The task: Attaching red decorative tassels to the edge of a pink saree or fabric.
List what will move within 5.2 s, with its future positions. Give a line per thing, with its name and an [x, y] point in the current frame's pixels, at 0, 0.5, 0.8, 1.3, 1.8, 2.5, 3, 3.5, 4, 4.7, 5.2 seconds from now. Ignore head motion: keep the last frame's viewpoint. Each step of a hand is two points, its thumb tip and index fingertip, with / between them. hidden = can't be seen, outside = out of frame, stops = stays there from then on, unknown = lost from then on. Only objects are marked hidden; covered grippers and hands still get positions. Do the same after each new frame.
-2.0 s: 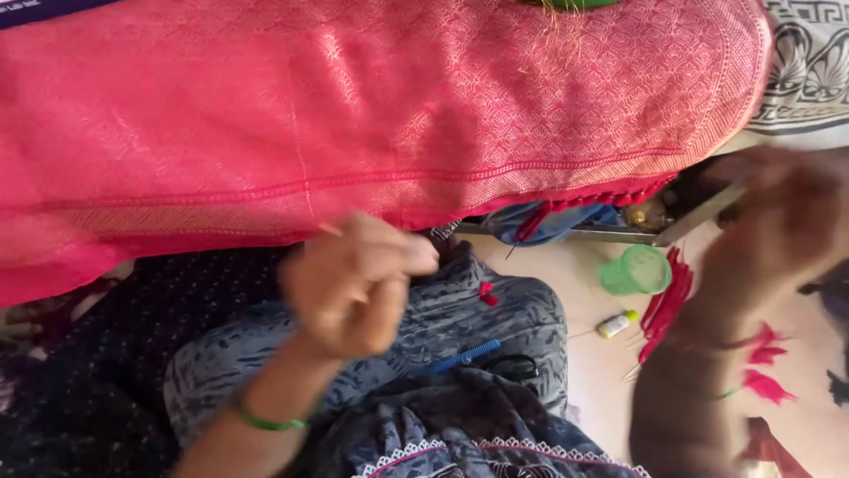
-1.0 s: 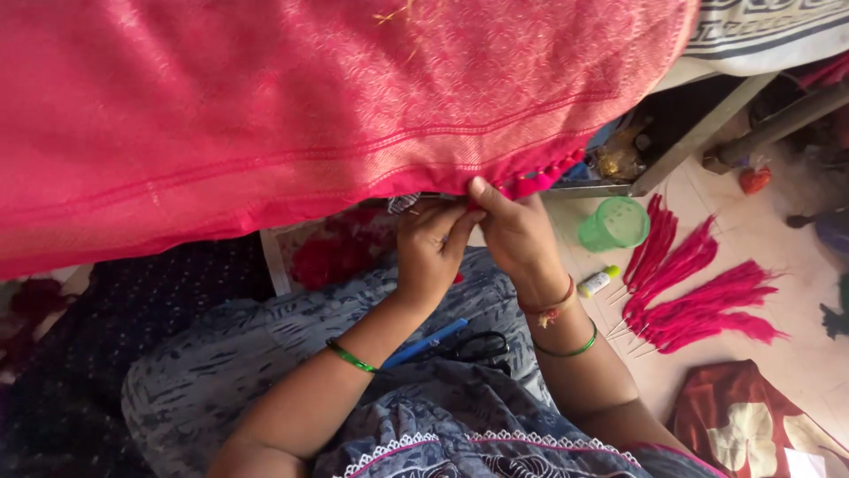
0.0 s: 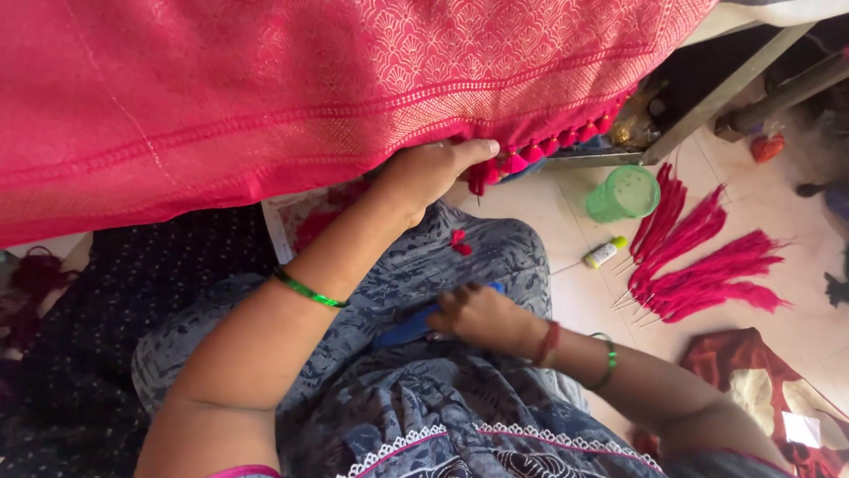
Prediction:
blue plastic comb: [435, 316] [596, 178] [583, 202] [565, 193] [570, 204] [551, 193] [535, 245] [434, 315] stops
red thread tassel: [478, 178] [485, 167] [479, 180] [475, 181] [479, 186] [471, 183] [472, 191] [474, 193] [467, 203] [479, 205] [471, 204]
left hand: [494, 146]/[495, 141] [498, 147]/[509, 161] [494, 153]/[498, 176] [491, 157]/[493, 182] [491, 155]/[497, 173] [487, 156]/[494, 172] [484, 157]/[492, 176] [476, 171]/[486, 198] [470, 194]/[485, 203] [458, 175]/[473, 175] [470, 182]/[484, 193]
right hand: [443, 333]/[443, 322] [592, 192]/[574, 169] [544, 228]/[521, 227] [566, 190]/[532, 178] [570, 200]/[537, 193] [547, 199]/[519, 191] [535, 241]/[513, 246] [524, 153]/[502, 146] [489, 156]/[474, 159] [502, 211]/[469, 221] [474, 227]/[458, 252]

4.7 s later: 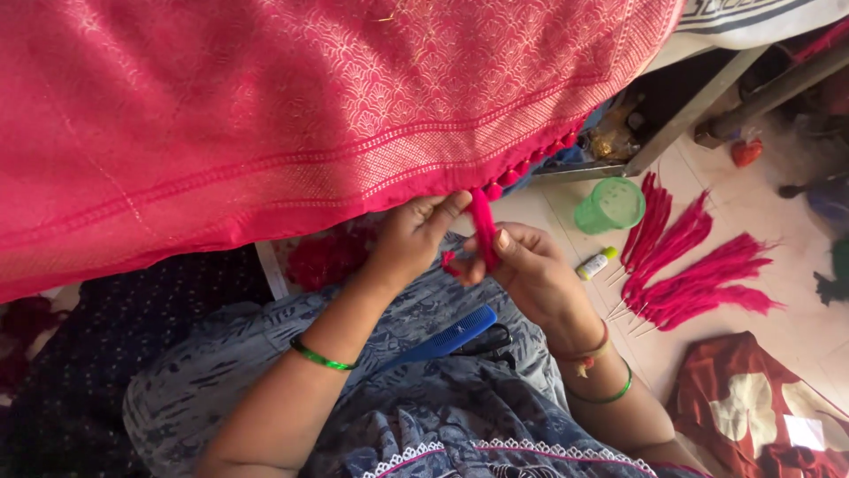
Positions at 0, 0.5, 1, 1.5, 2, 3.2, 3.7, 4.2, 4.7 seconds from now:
blue plastic comb: [443, 339] [443, 339] [443, 339] [443, 339] [443, 339] [503, 278] [607, 231] [573, 198] [562, 227]
red thread tassel: [484, 228] [476, 227] [470, 213] [488, 206] [484, 217] [483, 191] [494, 204] [479, 217] [469, 202]
left hand: [464, 200]/[478, 199] [475, 207]/[489, 216] [467, 203]/[470, 212] [489, 178]/[496, 192] [496, 184]/[493, 186] [501, 160]/[507, 169] [505, 174]/[511, 189] [488, 169]/[492, 182] [480, 167]/[487, 180]
right hand: [507, 234]/[475, 244] [480, 249]/[465, 274] [483, 178]/[471, 183] [494, 193]/[492, 183] [492, 191]/[478, 201] [502, 292]/[476, 280] [560, 229]/[540, 229] [538, 202]/[525, 197] [542, 241]/[523, 228]

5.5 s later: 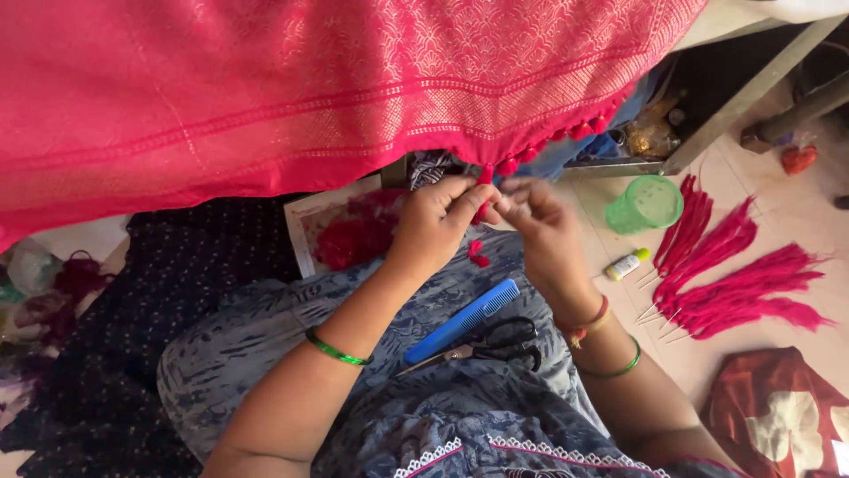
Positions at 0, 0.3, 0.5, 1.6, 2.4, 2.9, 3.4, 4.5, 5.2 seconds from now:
red thread tassel: [483, 197] [486, 195] [503, 189] [501, 204] [517, 182] [517, 192] [509, 185] [498, 188] [492, 199]
thin gold thread: hidden hidden hidden hidden hidden [520, 150] [492, 201] [481, 213] [487, 177]
left hand: [485, 191]/[494, 198] [494, 200]/[496, 201] [502, 200]/[493, 180] [501, 177]/[507, 183] [519, 167]/[523, 159] [523, 172]/[532, 178] [499, 168]/[511, 168] [494, 171]/[506, 175] [499, 183]/[505, 182]
right hand: [504, 200]/[501, 201] [505, 165]/[492, 177] [509, 167]/[493, 181] [510, 190]/[495, 197] unknown

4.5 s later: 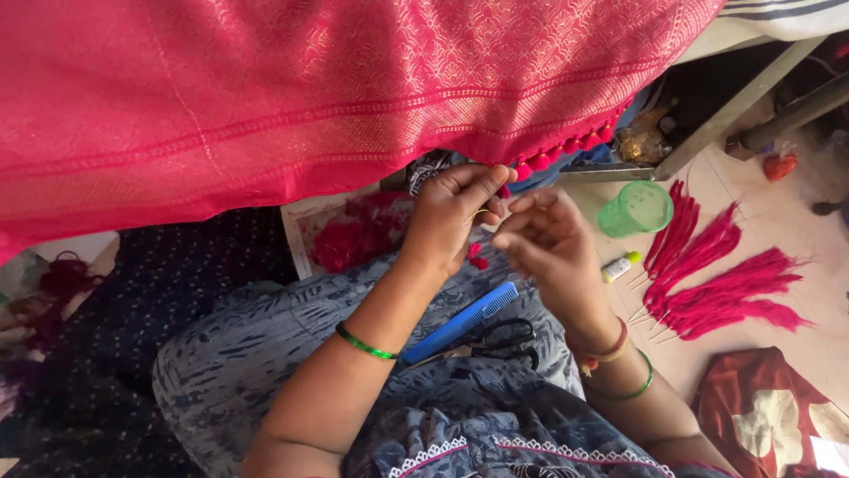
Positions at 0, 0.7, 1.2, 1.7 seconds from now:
thin gold thread: [486, 212] [493, 176] [503, 176] [512, 177]
left hand: [499, 171]/[511, 176] [504, 183]/[509, 182] [502, 170]/[502, 161] [495, 181]/[495, 172]
right hand: [505, 242]/[513, 212] [512, 170]/[494, 162] [499, 142]/[495, 131] [540, 188]/[534, 179]

